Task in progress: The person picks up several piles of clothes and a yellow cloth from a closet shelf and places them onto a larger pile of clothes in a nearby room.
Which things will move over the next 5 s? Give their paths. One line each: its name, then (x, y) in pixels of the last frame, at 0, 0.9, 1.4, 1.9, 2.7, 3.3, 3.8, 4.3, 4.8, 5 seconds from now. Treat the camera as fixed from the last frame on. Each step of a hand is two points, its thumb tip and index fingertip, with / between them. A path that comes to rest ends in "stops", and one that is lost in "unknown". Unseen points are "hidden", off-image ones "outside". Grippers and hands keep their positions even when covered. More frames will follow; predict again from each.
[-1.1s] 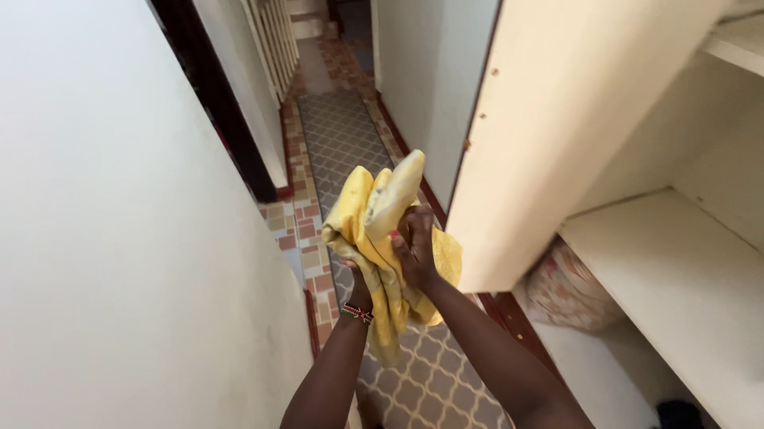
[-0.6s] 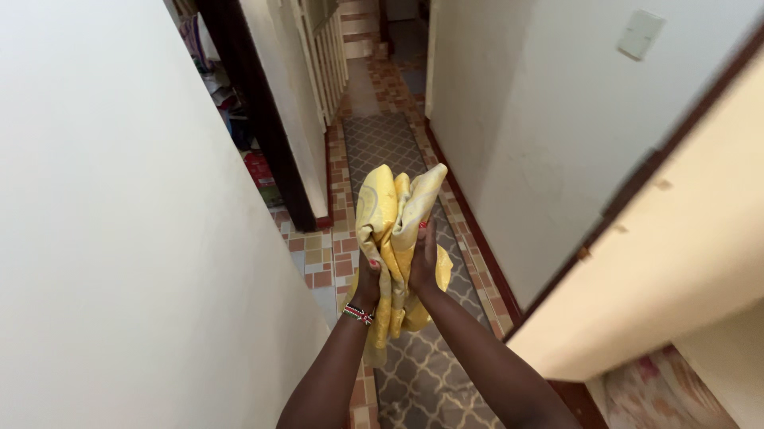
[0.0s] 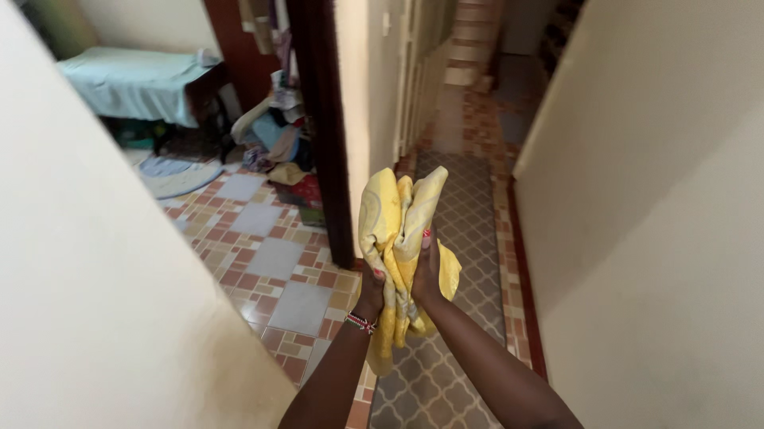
folded yellow cloth bundle: (401, 256) (320, 178) (247, 137) (238, 83) (292, 23) (274, 9) (280, 4) (289, 27) (267, 5) outside
left hand: (379, 273)/(377, 231) (309, 195)/(289, 178) (238, 145)/(220, 139) (224, 87)/(229, 80) (298, 8)/(315, 14) (311, 18)/outside outside (333, 17)/(337, 8) (315, 22)/(323, 11) (316, 28)/(325, 14)
right hand: (428, 239)/(421, 213) (333, 150)/(319, 140) (256, 107)/(240, 107) (247, 67)/(248, 62) (298, 5)/outside (305, 27)/(323, 14) (317, 8)/(334, 1) (330, 36)/(340, 30) (314, 33)/(323, 28) (288, 42)/(304, 34)

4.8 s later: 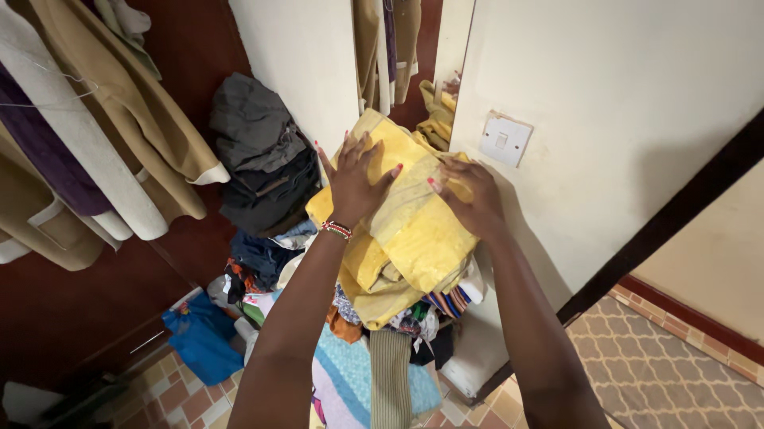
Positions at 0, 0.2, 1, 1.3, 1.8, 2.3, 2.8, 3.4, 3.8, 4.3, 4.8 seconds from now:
folded yellow cloth bundle: (400, 217) (399, 219) (369, 200) (377, 205) (389, 212) (389, 212) hidden hidden hidden hidden hidden
left hand: (401, 171)/(379, 145) (411, 181)/(391, 146) (390, 171)/(369, 146) (402, 173)/(381, 144) (457, 206)/(441, 166) (621, 282)/(633, 242) outside outside outside outside outside
right hand: (439, 190)/(442, 171) (440, 246)/(462, 208) (404, 251)/(415, 194) (449, 226)/(452, 178) (471, 235)/(474, 192) (632, 296)/(626, 256) outside outside outside outside outside

